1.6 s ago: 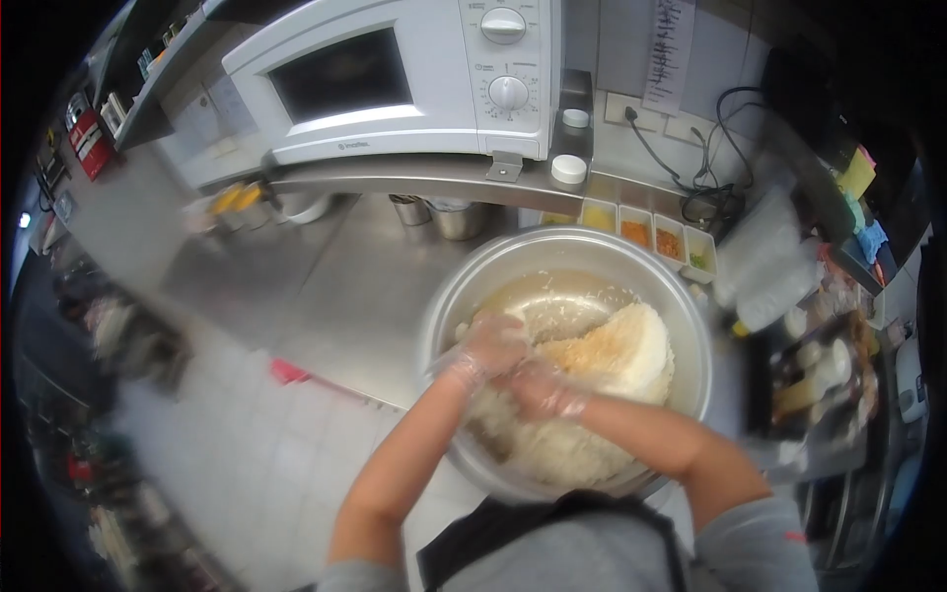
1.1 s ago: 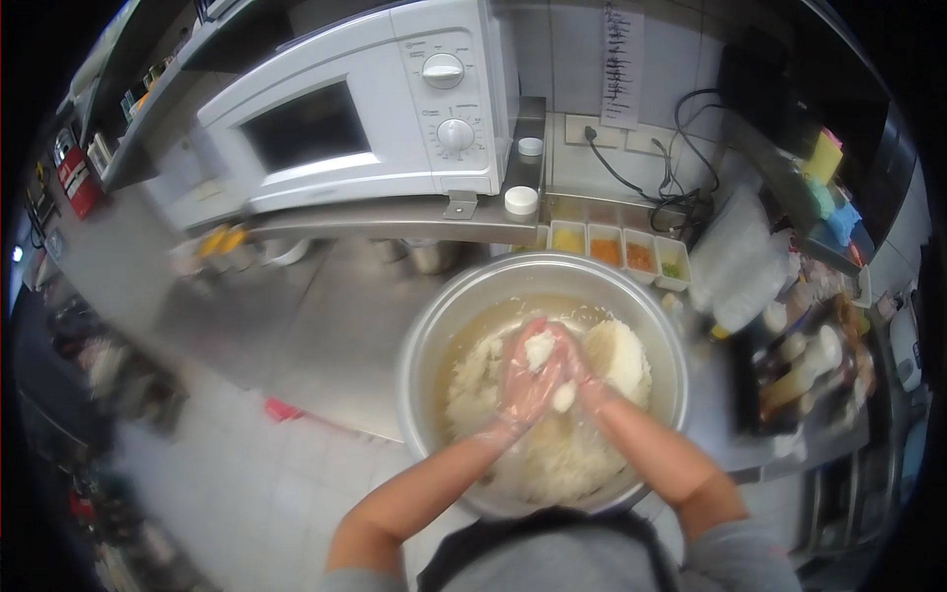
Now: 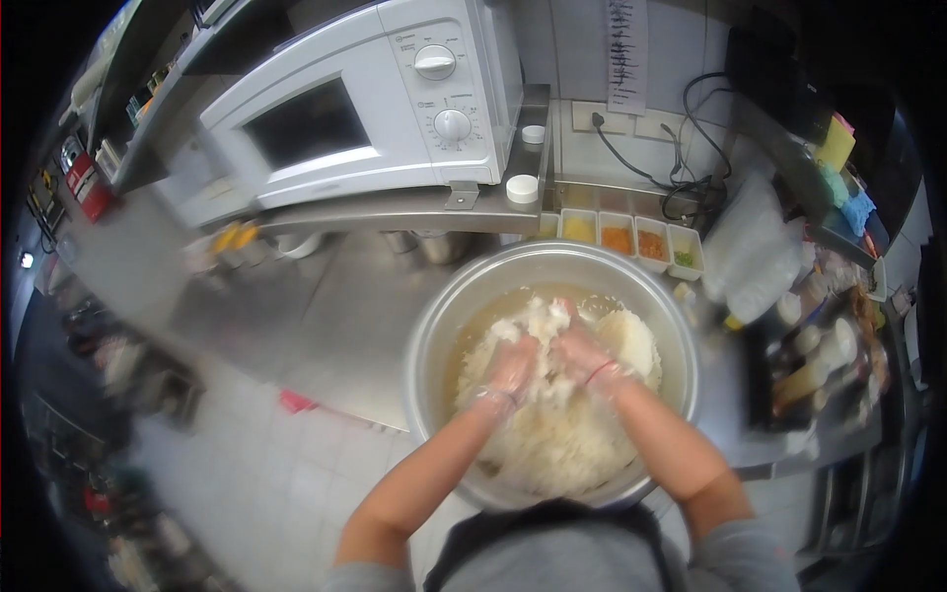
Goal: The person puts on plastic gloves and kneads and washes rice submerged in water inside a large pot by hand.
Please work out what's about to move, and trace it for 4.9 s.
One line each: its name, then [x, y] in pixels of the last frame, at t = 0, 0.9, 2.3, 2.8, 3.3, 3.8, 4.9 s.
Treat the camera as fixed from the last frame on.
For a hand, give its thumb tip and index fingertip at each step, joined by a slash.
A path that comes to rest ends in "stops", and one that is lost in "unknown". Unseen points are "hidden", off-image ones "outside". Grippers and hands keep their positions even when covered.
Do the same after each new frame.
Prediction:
left hand: [529, 331]/[537, 332] [559, 357]/[560, 355] [548, 358]/[537, 336] [552, 348]/[532, 292] [537, 318]/[530, 308] [481, 295]/[478, 304] [479, 347]/[481, 327]
right hand: [540, 338]/[544, 306] [576, 366]/[576, 360] [546, 364]/[543, 326] [539, 330]/[541, 326] [531, 326]/[517, 341] [517, 328]/[527, 316] [530, 440]/[503, 413]

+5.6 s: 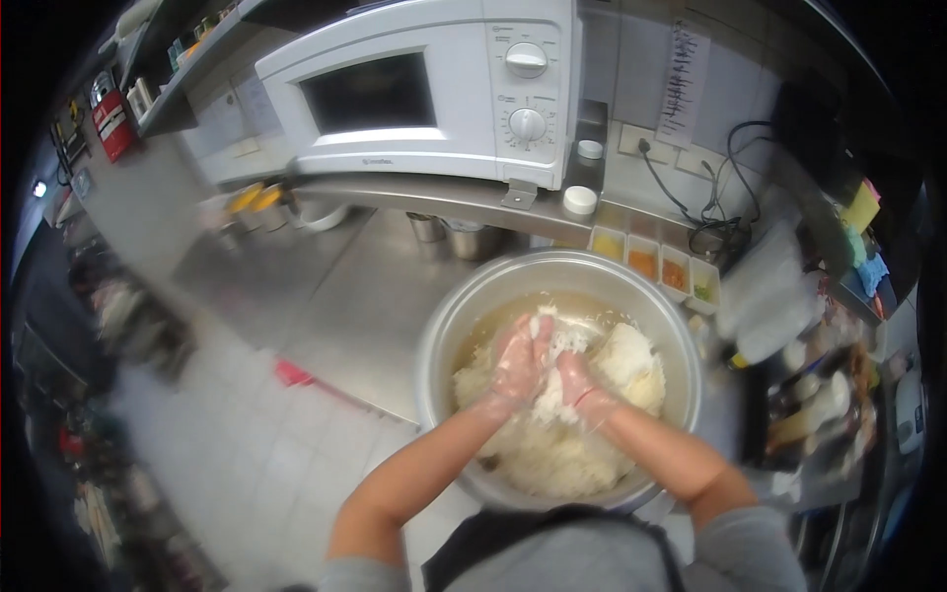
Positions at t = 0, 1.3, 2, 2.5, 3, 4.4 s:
left hand: [549, 325]/[542, 330] [478, 340]/[486, 320] [519, 334]/[522, 336] [584, 379]/[588, 358] [565, 441]/[563, 379] [584, 405]/[575, 330]
right hand: [545, 362]/[542, 362] [507, 462]/[473, 448] [530, 344]/[521, 349] [607, 431]/[618, 384] [571, 446]/[566, 380] [608, 387]/[593, 339]

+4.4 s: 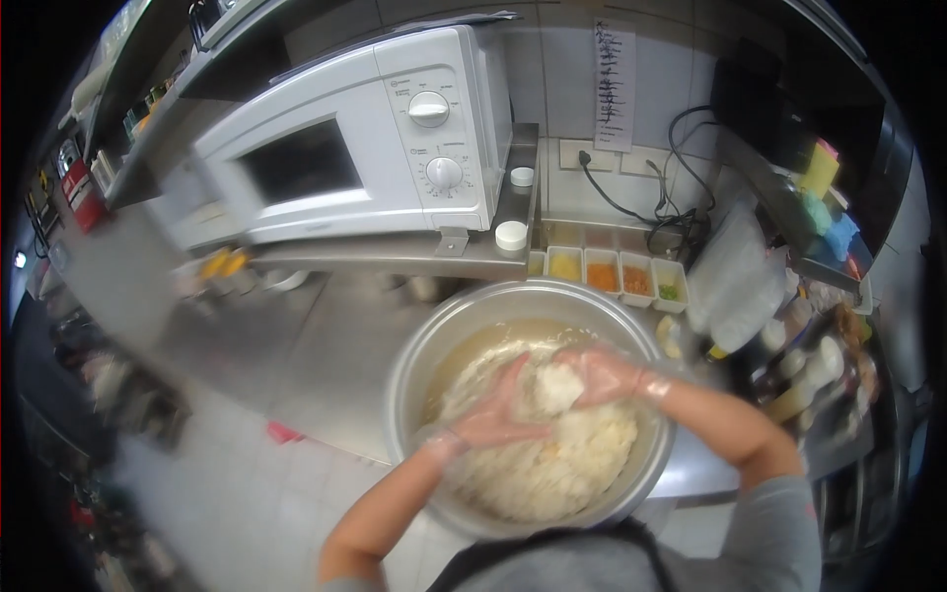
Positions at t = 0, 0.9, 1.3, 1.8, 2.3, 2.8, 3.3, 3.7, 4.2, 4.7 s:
left hand: [547, 434]/[530, 362] [543, 390]/[535, 370] [527, 376]/[527, 366] [570, 406]/[558, 361] [536, 382]/[528, 346] [540, 431]/[529, 400] [558, 445]/[554, 398] [554, 404]/[549, 381] [519, 399]/[508, 402] [536, 417]/[520, 375]
right hand: [575, 410]/[553, 366] [536, 406]/[542, 373] [535, 395]/[541, 349] [571, 355]/[542, 365] [534, 417]/[529, 410] [600, 448]/[584, 372] [551, 432]/[545, 385] [542, 415]/[549, 388] [539, 488]/[523, 435] [531, 393]/[533, 375]

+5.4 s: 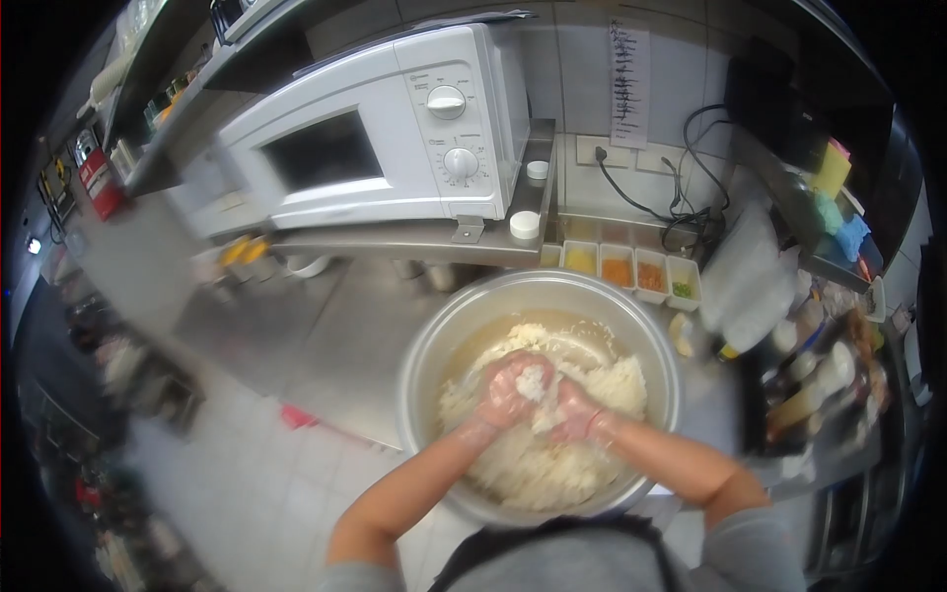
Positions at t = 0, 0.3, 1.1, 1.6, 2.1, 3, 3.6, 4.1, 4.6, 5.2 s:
left hand: [551, 377]/[548, 364] [535, 336]/[534, 339] [511, 408]/[515, 360] [524, 366]/[519, 347] [515, 373]/[516, 356] [536, 448]/[507, 399] [518, 352]/[514, 359] [513, 407]/[510, 364] [479, 386]/[460, 356] [491, 392]/[479, 365]
right hand: [552, 371]/[532, 382] [539, 380]/[522, 378] [548, 403]/[533, 355] [527, 366]/[522, 359] [540, 349]/[531, 344] [530, 453]/[538, 389] [545, 388]/[535, 366] [538, 354]/[540, 347] [494, 415]/[487, 394] [542, 435]/[511, 400]

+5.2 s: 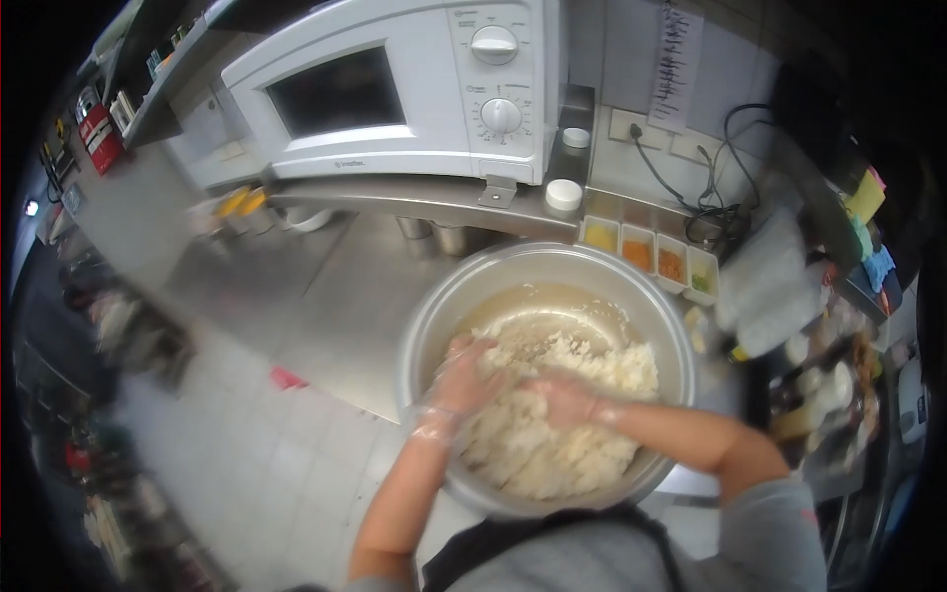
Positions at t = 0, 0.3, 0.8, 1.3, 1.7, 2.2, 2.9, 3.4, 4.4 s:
cooked white rice: [558, 422] [553, 421] [559, 422] [558, 418] [555, 409] [556, 416] [557, 412] [538, 405] [557, 405]
left hand: [503, 374]/[491, 342] [569, 412]/[556, 342] [563, 342]/[556, 345] [541, 317]/[536, 318] [499, 368]/[503, 344] [519, 336]/[507, 341] [523, 362]/[518, 350] [467, 351]/[461, 330] [467, 363]/[468, 348]
right hand: [551, 423]/[522, 382] [538, 356]/[530, 354] [539, 350]/[527, 345] [539, 378]/[540, 345] [562, 459]/[530, 411] [524, 380]/[522, 342] [530, 353]/[531, 328] [493, 311]/[495, 321] [541, 451]/[520, 432]

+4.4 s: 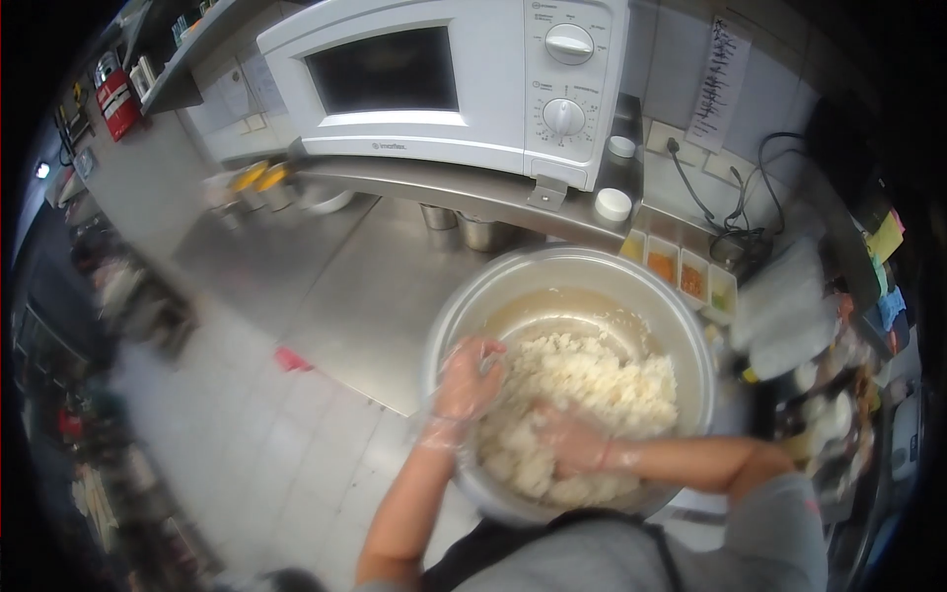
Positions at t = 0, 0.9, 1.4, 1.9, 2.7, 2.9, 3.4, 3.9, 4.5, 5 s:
cooked white rice: [579, 413] [577, 423] [588, 426] [588, 418] [576, 417] [575, 413] [565, 411] [554, 422] [571, 416] [560, 411]
left hand: [496, 365]/[497, 349] [561, 422]/[540, 365] [583, 442]/[585, 410] [571, 401]/[580, 381] [547, 397]/[548, 360] [544, 391]/[546, 360] [542, 378]/[542, 355] [565, 409]/[566, 369] [589, 414]/[610, 368] [582, 369]/[580, 341]
right hand: [559, 458]/[539, 437] [629, 461]/[621, 393] [579, 438]/[581, 376] [612, 387]/[609, 353] [645, 339]/[626, 368] [636, 334]/[631, 359] [630, 343]/[617, 353] [534, 419]/[540, 407] [596, 417]/[591, 384] [598, 371]/[597, 360]

